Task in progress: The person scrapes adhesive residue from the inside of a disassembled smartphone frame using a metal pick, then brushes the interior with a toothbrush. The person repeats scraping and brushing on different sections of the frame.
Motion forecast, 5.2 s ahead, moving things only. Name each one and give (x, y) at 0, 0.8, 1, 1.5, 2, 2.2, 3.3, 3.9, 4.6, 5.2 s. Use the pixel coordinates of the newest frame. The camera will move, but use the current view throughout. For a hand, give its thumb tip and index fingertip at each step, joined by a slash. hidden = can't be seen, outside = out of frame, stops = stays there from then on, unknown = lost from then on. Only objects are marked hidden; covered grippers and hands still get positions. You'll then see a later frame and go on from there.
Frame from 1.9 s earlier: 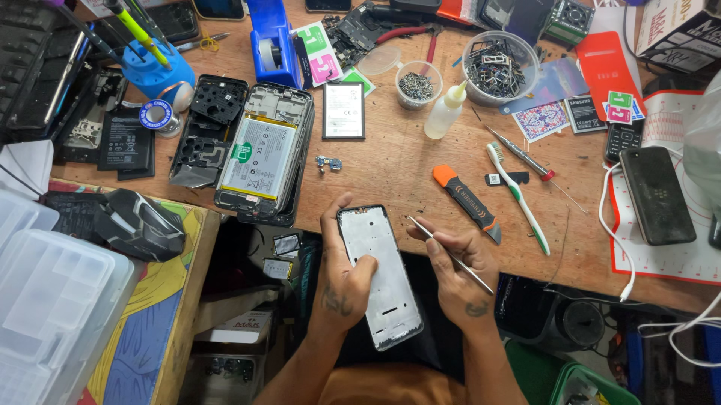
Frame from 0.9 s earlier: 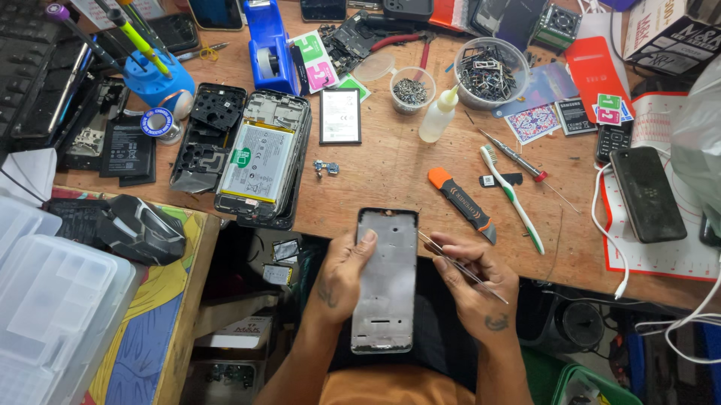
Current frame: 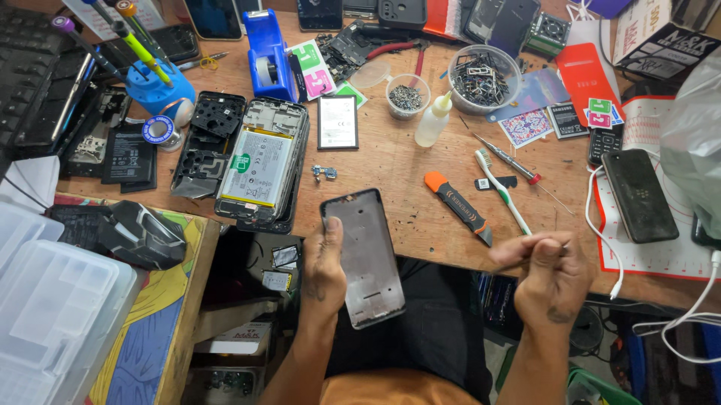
smartphone frame with silver inner plate: (364, 258) (347, 222) (341, 215) (340, 210) (338, 213) (337, 210) (328, 230) (320, 234) (322, 233) (333, 218)
thin metal pick: (530, 254) (516, 217) stops
white and green toothbrush: (507, 199) (513, 194) (520, 195) (425, 249) (402, 254) (401, 256) (397, 279) (388, 263) (396, 275) (420, 250)
left hand: (331, 218)/(362, 229) (316, 190)/(352, 183) (309, 189)/(345, 177) (275, 192)/(327, 159) (269, 197)/(325, 157) (268, 196)/(321, 159) (347, 228)/(301, 186) (331, 232)/(284, 196) (335, 234)/(294, 190) (326, 208)/(320, 167)
right hand: (548, 236)/(527, 239) (512, 201)/(527, 192) (520, 197)/(530, 195) (433, 261)/(430, 240) (407, 280)/(402, 260) (407, 276)/(402, 258) (398, 300)/(396, 268) (386, 278)/(378, 246) (400, 299)/(394, 268) (422, 271)/(421, 241)

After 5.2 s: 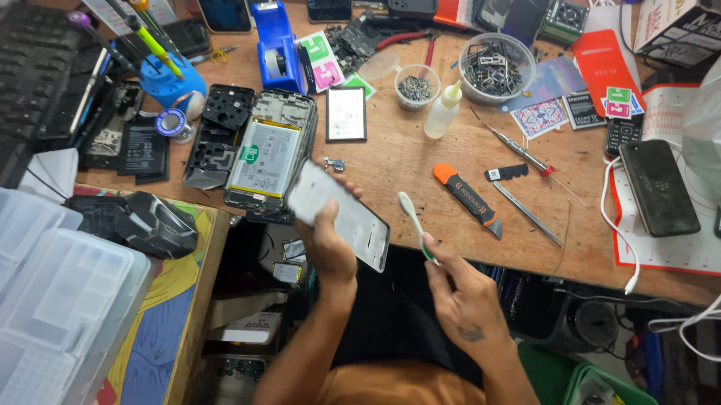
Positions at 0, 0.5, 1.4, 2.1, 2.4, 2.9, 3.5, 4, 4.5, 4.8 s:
smartphone frame with silver inner plate: (339, 216) (363, 203) (365, 210) (362, 211) (366, 213) (363, 216) (364, 220) (358, 217) stops
white and green toothbrush: (427, 247) (419, 265) (409, 242) (446, 268) (394, 195) (390, 193) (390, 198) (389, 206) (443, 308) (416, 256)
left hand: (332, 206)/(326, 166) (351, 176)/(349, 137) (352, 190)/(358, 152) (349, 190)/(355, 152) (353, 193)/(372, 178) (355, 194)/(362, 195) (358, 200)/(358, 201) (345, 199)/(361, 187) (339, 199)/(360, 172) (305, 172)/(344, 144)
right hand: (428, 268)/(427, 238) (422, 285)/(418, 259) (412, 257)/(403, 230) (452, 281)/(440, 252) (398, 211)/(392, 185) (388, 200)/(383, 186) (387, 205)/(382, 189) (387, 215)/(381, 199) (449, 326)/(434, 296) (423, 274)/(419, 244)

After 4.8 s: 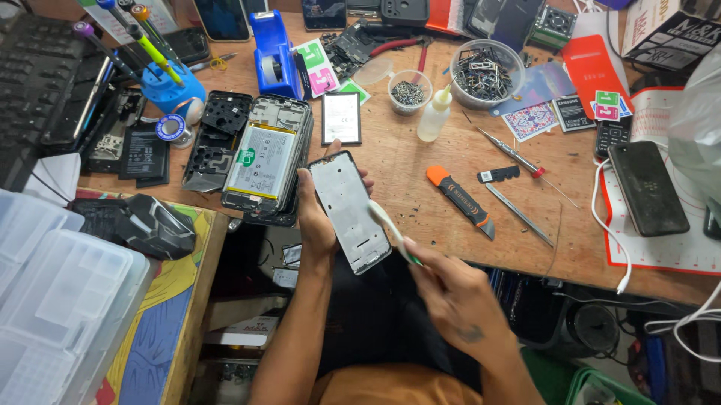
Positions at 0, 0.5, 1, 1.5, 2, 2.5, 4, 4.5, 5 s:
smartphone frame with silver inner plate: (349, 211) (347, 212) (345, 209) (347, 214) (345, 209) (347, 205) (339, 215) (340, 220) (327, 242)
white and green toothbrush: (409, 253) (351, 218) (408, 271) (405, 258) (382, 259) (373, 246) (384, 267) (391, 239) (400, 249)
left hand: (299, 170)/(338, 142) (304, 166)/(344, 140) (297, 162)/(339, 137) (299, 166)/(343, 142) (300, 161)/(346, 144) (293, 164)/(342, 139) (333, 208)/(282, 177) (358, 225)/(336, 180) (354, 237)/(326, 192)
right hand: (415, 271)/(412, 241) (357, 241)/(349, 215) (422, 291)/(407, 265) (415, 281)/(402, 254) (387, 280)/(379, 259) (377, 268)/(374, 245) (390, 285)/(389, 262) (392, 260)/(391, 235) (402, 277)/(401, 248)

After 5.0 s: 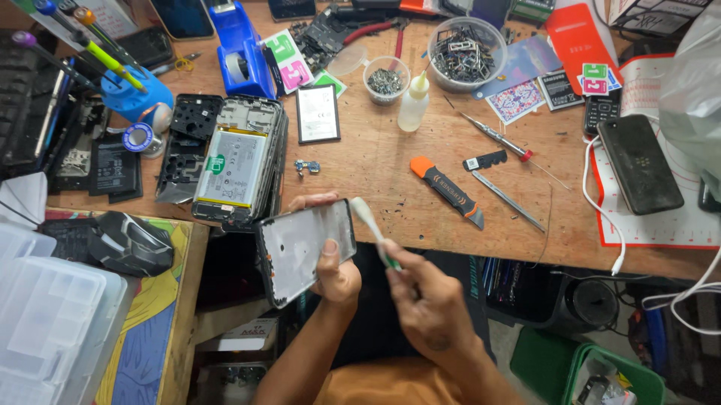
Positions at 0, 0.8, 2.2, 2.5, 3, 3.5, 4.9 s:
smartphone frame with silver inner plate: (306, 250) (250, 279) (229, 292) (214, 294) (216, 291) (212, 294) (268, 231)
white and green toothbrush: (385, 251) (406, 275) (421, 223) (391, 229) (359, 247) (337, 277) (414, 200)
left hand: (335, 243)/(303, 197) (282, 269)/(239, 216) (258, 281)/(214, 226) (244, 284)/(199, 231) (245, 280)/(203, 225) (242, 281)/(197, 228) (285, 240)/(268, 190)
right hand: (389, 280)/(386, 249) (413, 296)/(415, 268) (421, 249)/(415, 217) (400, 258)/(396, 239) (376, 269)/(357, 241) (357, 284)/(332, 260) (419, 221)/(415, 194)

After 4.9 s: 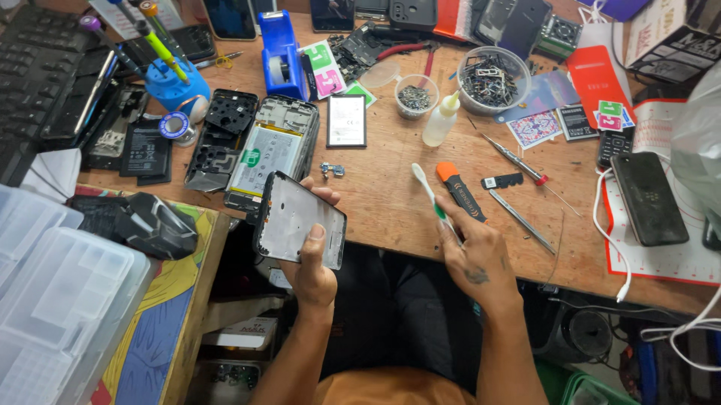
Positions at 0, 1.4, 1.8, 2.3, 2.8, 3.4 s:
smartphone frame with silver inner plate: (302, 222) (325, 219) (337, 220) (356, 229) (372, 214) (362, 208)
white and green toothbrush: (437, 207) (484, 225) (409, 252) (416, 243) (447, 240) (404, 275)
left hand: (319, 231)/(304, 183) (335, 229)/(332, 185) (295, 205)/(346, 182) (321, 207)/(370, 191) (360, 194)/(364, 185) (349, 190)/(356, 169)
right hand: (441, 228)/(438, 202) (488, 241)/(491, 216) (418, 270)/(410, 236) (414, 263)/(411, 232) (447, 263)/(453, 231) (413, 290)/(410, 258)

